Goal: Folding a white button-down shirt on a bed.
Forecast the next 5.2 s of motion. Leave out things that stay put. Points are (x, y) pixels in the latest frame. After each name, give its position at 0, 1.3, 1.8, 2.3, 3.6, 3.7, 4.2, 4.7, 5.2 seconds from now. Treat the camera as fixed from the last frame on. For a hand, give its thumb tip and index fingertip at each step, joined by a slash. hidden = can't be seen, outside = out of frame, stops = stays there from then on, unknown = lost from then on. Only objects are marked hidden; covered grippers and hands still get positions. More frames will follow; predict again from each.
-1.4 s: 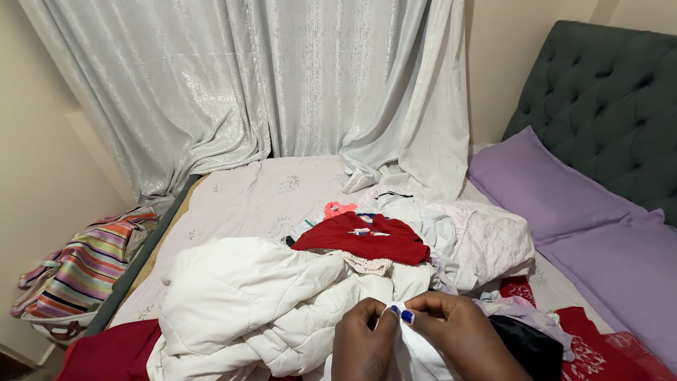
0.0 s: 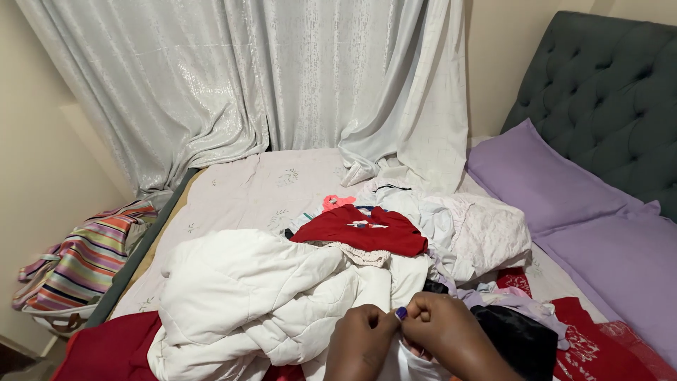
white button-down shirt: (410, 363) (405, 353) (411, 310) (386, 303) (422, 315) (418, 321) (401, 305) (386, 306) (375, 297)
left hand: (393, 312)/(383, 331) (401, 315)/(404, 321) unknown
right hand: (405, 326)/(408, 332) (420, 308)/(420, 340) (452, 296)/(432, 286) (422, 324)/(402, 304) (442, 282)/(432, 289) (436, 289)/(427, 296) (481, 258)/(458, 267) (405, 305)/(402, 293) (412, 297)/(402, 304)

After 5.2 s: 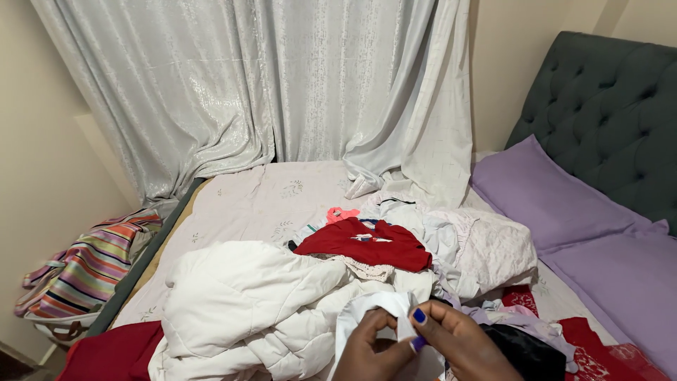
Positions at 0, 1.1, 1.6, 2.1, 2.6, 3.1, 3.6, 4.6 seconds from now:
white button-down shirt: (381, 312) (406, 353) (396, 358) (412, 345) (411, 349) (427, 341) (435, 340) (380, 330)
left hand: (416, 343)/(409, 321) (368, 309)/(373, 321) (373, 320)/(374, 313) (381, 341)/(383, 320) (389, 341)/(387, 307) (384, 330)/(391, 328) (400, 369)/(408, 342) (351, 287)/(375, 278)
right hand: (418, 314)/(408, 321) (429, 308)/(418, 308) (430, 340)/(405, 316) (444, 311)/(428, 285) (426, 323)/(403, 284) (456, 290)/(446, 272) (453, 280)/(442, 261) (408, 339)/(402, 291)

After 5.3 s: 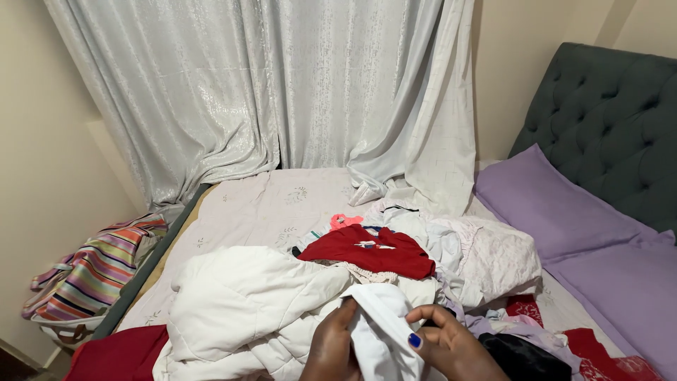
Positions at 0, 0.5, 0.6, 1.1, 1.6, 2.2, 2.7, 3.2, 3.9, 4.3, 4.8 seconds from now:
white button-down shirt: (383, 339) (379, 335) (380, 339) (376, 336) (402, 333) (472, 324) (427, 332) (404, 320) (401, 315) (400, 314) (391, 306)
left hand: (355, 293)/(384, 293) (345, 291)/(370, 292) (341, 296)/(364, 286) (350, 287)/(374, 287) (332, 284)/(353, 294) (366, 359)/(372, 330) (314, 295)/(317, 292) (292, 268)/(304, 250) (295, 250)/(303, 237) (288, 255)/(294, 237) (304, 279)/(313, 261)
right hand: (410, 335)/(407, 322) (414, 361)/(419, 337) (422, 364)/(428, 337) (407, 360)/(399, 327) (463, 286)/(459, 295) (539, 235)/(523, 241) (502, 255)/(497, 256) (509, 252)/(505, 255) (516, 244)/(499, 246) (509, 245)/(496, 241) (510, 252)/(502, 253)

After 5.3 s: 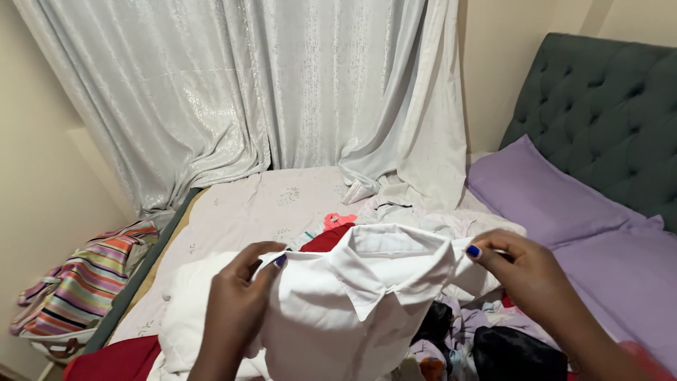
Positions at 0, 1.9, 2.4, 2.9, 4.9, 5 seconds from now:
white button-down shirt: (365, 312) (425, 298) (449, 293) (468, 262) (329, 322) (334, 325)
left hand: (277, 265)/(281, 255) (295, 231)/(306, 219) (371, 252)/(368, 246) (346, 169)/(351, 161) unknown
right hand: (473, 250)/(474, 255) (545, 248)/(551, 244) unknown

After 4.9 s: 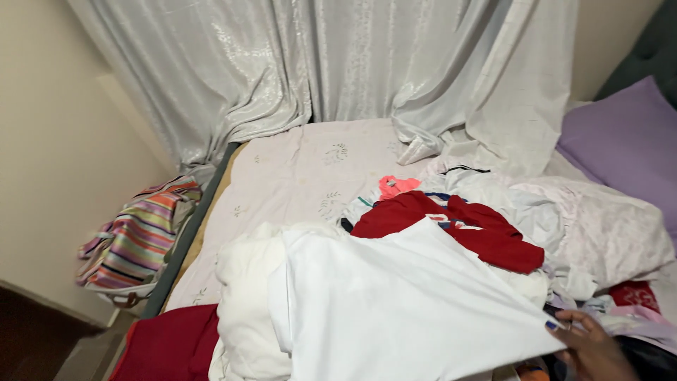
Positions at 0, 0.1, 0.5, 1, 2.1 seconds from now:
white button-down shirt: (391, 309) (395, 309) (388, 304) (383, 286) (372, 292)
right hand: (562, 342)/(557, 321) (550, 341)/(552, 326) (538, 336)/(538, 332) (524, 299)/(509, 286) (499, 298)/(496, 310)

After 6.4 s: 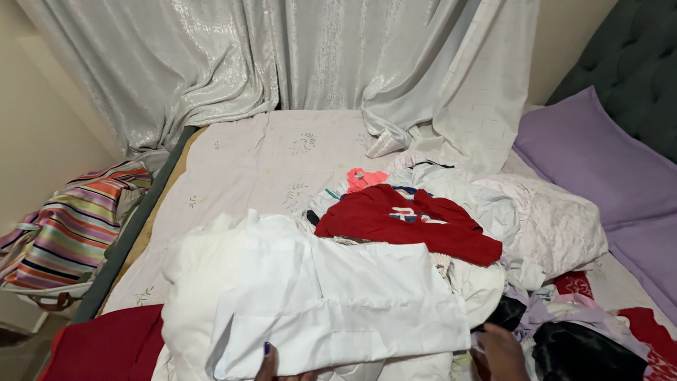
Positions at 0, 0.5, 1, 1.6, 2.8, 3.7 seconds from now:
white button-down shirt: hidden (328, 312) (338, 310) (342, 300) (342, 304) (343, 289)
right hand: (481, 333)/(482, 325) (343, 278)/(345, 251) (311, 281)/(308, 243) (365, 286)/(362, 287) (350, 285)/(335, 271) (378, 303)/(378, 267)

